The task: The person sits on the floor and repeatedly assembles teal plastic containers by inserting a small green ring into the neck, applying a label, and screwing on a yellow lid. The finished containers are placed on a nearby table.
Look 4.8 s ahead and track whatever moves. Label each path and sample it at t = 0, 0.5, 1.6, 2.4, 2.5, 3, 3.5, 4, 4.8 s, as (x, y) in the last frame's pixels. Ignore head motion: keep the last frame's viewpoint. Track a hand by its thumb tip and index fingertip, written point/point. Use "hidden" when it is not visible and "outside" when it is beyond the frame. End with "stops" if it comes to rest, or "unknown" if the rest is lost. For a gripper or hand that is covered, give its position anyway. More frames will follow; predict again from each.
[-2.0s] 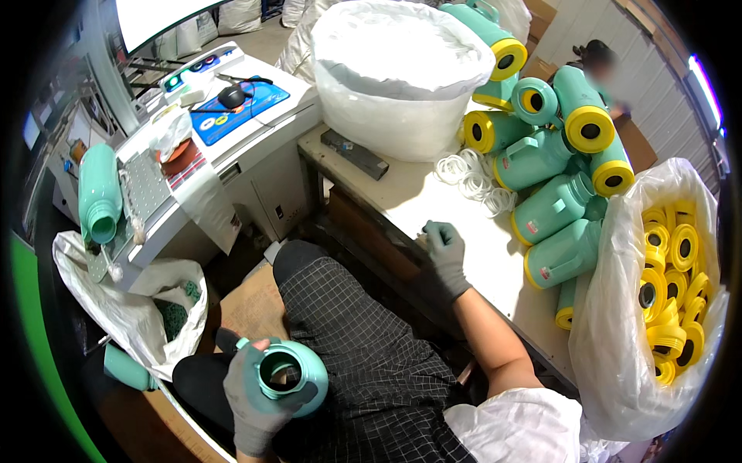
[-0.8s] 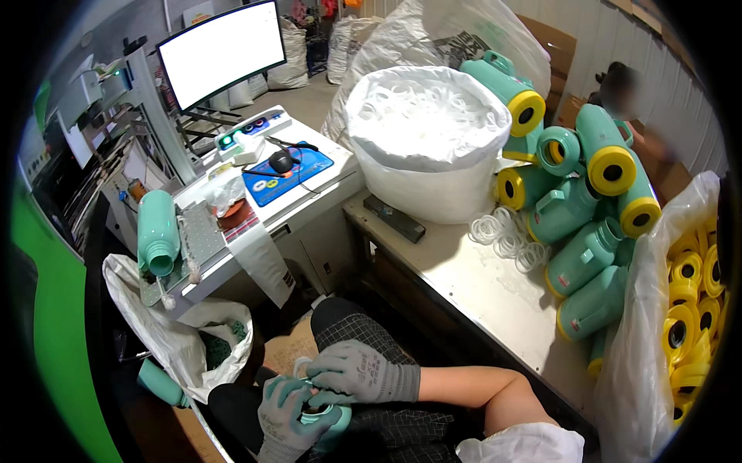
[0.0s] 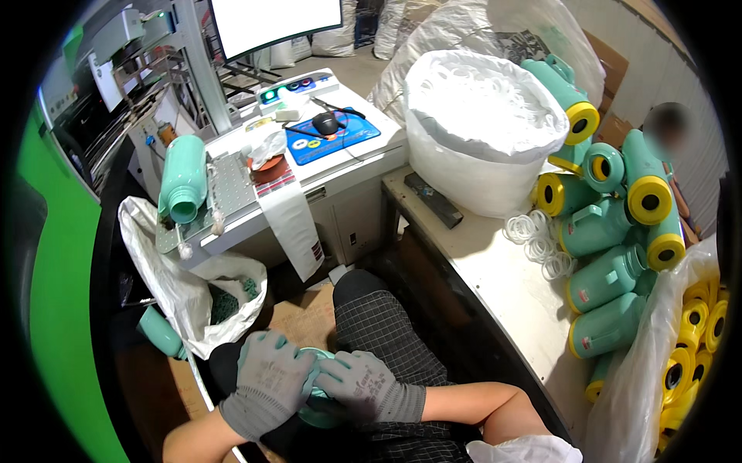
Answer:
teal plastic jug with handle: (315, 391) (324, 389) (342, 372) (360, 379) (354, 383) (330, 371) (327, 369) (391, 269) (192, 180)
teal plastic jug with handle: (183, 177) (183, 177) (183, 177) (183, 177) (183, 177) (183, 177) (183, 177) (183, 177) (202, 372)
small red and white label: hidden hidden (316, 258) (369, 376) (353, 377) (281, 374) (303, 364) (378, 236) hidden
left hand: (311, 374)/(306, 360) (339, 361)/(335, 352) (311, 265)/(298, 244) (370, 385)/(369, 374) (412, 401)/(417, 388) (273, 380)/(273, 379) (277, 386)/(264, 390) (226, 249)/(196, 225) (257, 380)/(208, 346)
right hand: (322, 400)/(323, 382) (342, 402)/(352, 384) (328, 271)/(324, 261) (418, 353)/(405, 353) (426, 379)/(412, 364) (391, 415)/(396, 360) (393, 405)/(399, 351) (445, 315)/(459, 280) (236, 218)/(225, 167)

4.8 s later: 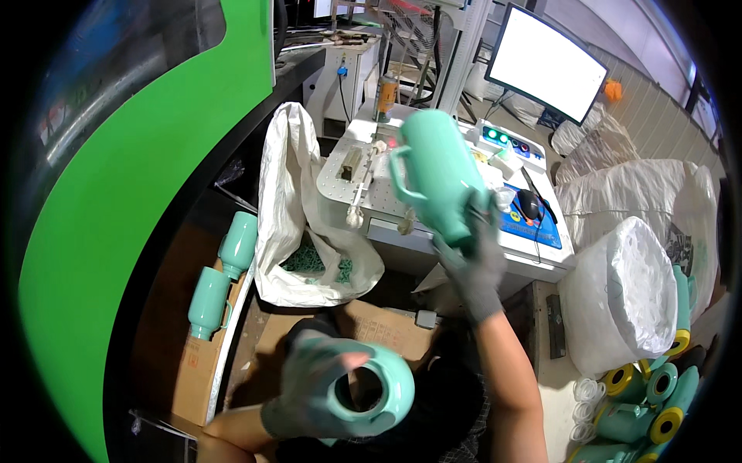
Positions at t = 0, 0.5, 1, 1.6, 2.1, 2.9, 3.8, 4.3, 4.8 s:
teal plastic jug with handle: (443, 176) (407, 148) stops
teal plastic jug with handle: (362, 388) (368, 420) (374, 423) (409, 445) (379, 433) (371, 389) (418, 404) (435, 406) (436, 421)
yellow round lid: hidden hidden hidden hidden hidden (518, 422) (534, 433) (548, 446) (495, 459)
left hand: (388, 409)/(371, 357) (357, 406)/(357, 362) (331, 399)/(359, 353) (409, 420)/(429, 378) (384, 409)/(400, 373) (304, 369)/(306, 342) (319, 360)/(327, 336) (332, 351)/(342, 335) (384, 364)/(404, 362)
right hand: (442, 238)/(478, 194) (381, 184)/(393, 152) (512, 398)/(534, 388) (639, 450)/(649, 443) (641, 427)/(653, 419) (467, 416)/(493, 402) (479, 443)/(501, 409) (502, 444)/(514, 415) (582, 436)/(573, 396)

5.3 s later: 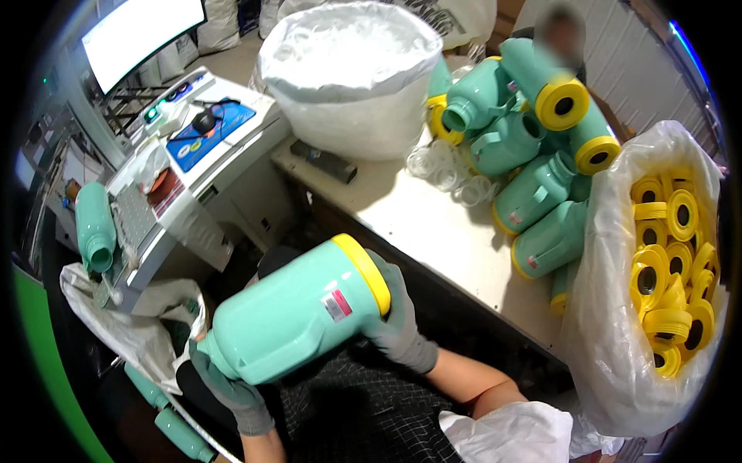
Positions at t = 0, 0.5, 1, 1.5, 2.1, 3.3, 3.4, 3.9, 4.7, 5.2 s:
teal plastic jug with handle: (292, 315) (482, 15) (455, 39) stops
yellow round lid: (363, 273) (478, 58) (470, 55) stops
bunch of white plastic rings: (434, 163) (434, 163) (433, 163) (438, 162) (456, 164) (353, 33) (353, 33) hidden hidden hidden
left hand: (205, 354)/(199, 327) (264, 346)/(243, 322) (272, 351)/(267, 339) (293, 348)/(289, 338) (289, 346)/(286, 340) (291, 348)/(289, 342) (289, 345)/(287, 340) (267, 335)/(268, 333) (279, 339)/(270, 335) (288, 337)/(277, 333)
right hand: (366, 299)/(374, 250) (513, 45)/(502, 43) (425, 166)/(448, 151) (423, 175)/(440, 156) (451, 174)/(455, 161) (341, 36)/(361, 18) (343, 31)/(363, 17) (457, 191)/(469, 179) (466, 194)/(479, 182) (484, 199)/(486, 190)

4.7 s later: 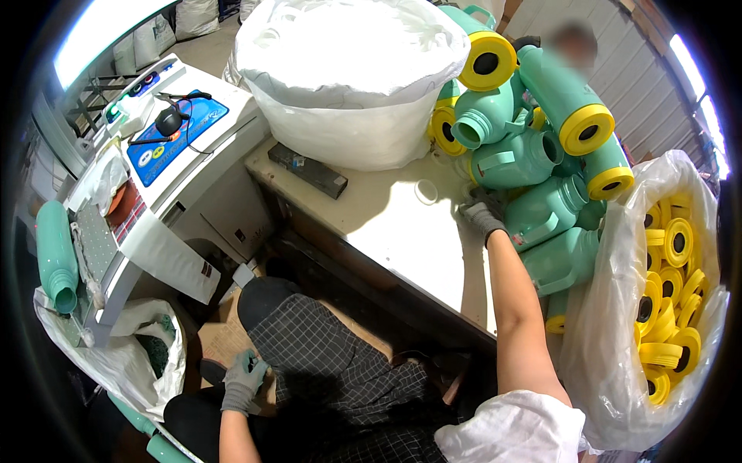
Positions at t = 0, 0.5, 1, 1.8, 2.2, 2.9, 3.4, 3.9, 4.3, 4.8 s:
bunch of white plastic rings: (473, 201) (486, 205) outside outside hidden hidden hidden hidden hidden hidden
left hand: (263, 365)/(253, 359) (273, 364)/(261, 359) (279, 361)/(266, 353) (285, 364)/(271, 358) (286, 361)/(270, 351) (287, 367)/(272, 354) (290, 363)/(275, 352) (186, 369)/(167, 361) (151, 410)/(146, 411) (147, 407)/(143, 410)
right hand: (461, 204)/(474, 191) (482, 212)/(484, 203) (357, 15)/outside (336, 7)/outside outside (614, 108)/(618, 115) (521, 99)/(530, 88) (326, 334)/(310, 290) (304, 346)/(287, 297) (308, 349)/(298, 300)

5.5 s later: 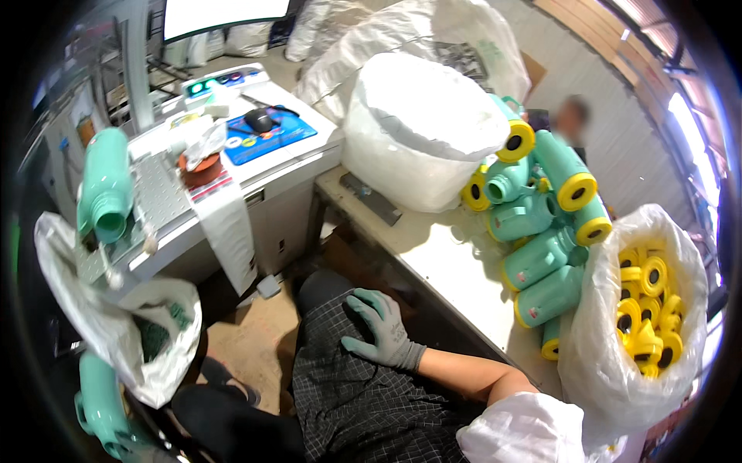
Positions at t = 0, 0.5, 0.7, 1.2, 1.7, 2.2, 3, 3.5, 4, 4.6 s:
teal plastic jug with handle: (104, 405) (324, 398) (345, 397) (333, 412) (329, 419) (329, 427) (331, 393) (327, 402) (329, 404) (320, 403)
white plastic ring: (461, 238) (461, 238) (461, 238) (461, 238) hidden hidden (418, 254) (325, 361) (330, 368) hidden
small teal plastic sprue: hidden (326, 399) (357, 392) (398, 361) (448, 318) (282, 316) hidden hidden hidden hidden
left hand: (108, 418)/(95, 419) (352, 411)/(292, 370) (384, 400)/(339, 340) (413, 399)/(380, 344) (386, 420)/(336, 375) (371, 436)/(332, 399) (356, 395)/(298, 337) (351, 404)/(331, 385) (349, 397)/(331, 387) (318, 378)/(323, 371)
right hand: (348, 339)/(351, 299) (362, 441)/(318, 362) (411, 370)/(394, 354) (408, 392)/(399, 375) (428, 324)/(418, 298) (276, 340)/(272, 299) (421, 262)/(418, 259) (352, 395)/(345, 373) (351, 422)/(343, 389) (348, 406)/(345, 386)

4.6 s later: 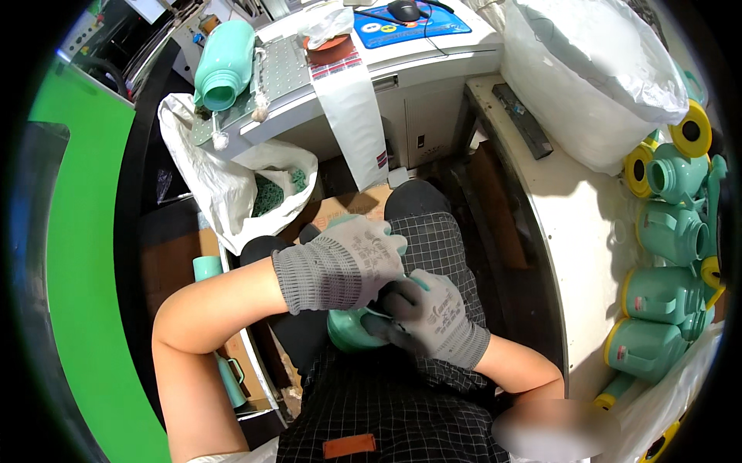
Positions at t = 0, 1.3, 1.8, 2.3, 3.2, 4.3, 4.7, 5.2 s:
teal plastic jug with handle: (362, 307) (368, 300) (372, 295) (372, 295) (372, 295) (398, 320) (350, 275) (337, 288)
white label backing strip: (352, 127) (335, 121) (354, 137) (350, 120) (352, 129) (367, 140) stops
small red and white label: hidden (365, 148) (365, 148) (383, 172) (251, 261) stops
small red and white label: hidden hidden (394, 178) (394, 178) (388, 188) (325, 245) (298, 269) (291, 287)
left hand: (368, 282)/(378, 277) (341, 143)/(328, 143) (357, 178)/(350, 158) (373, 173)/(364, 162) (320, 224)/(298, 201) (401, 333)/(399, 303) (290, 277)/(289, 274) (284, 291)/(284, 288)
right hand: (379, 324)/(389, 303) (394, 327)/(401, 273) (395, 183)/(390, 172) (385, 185)/(382, 166) (394, 192)/(383, 182) (453, 319)/(440, 303) (402, 348)/(432, 275) (395, 351)/(418, 283)

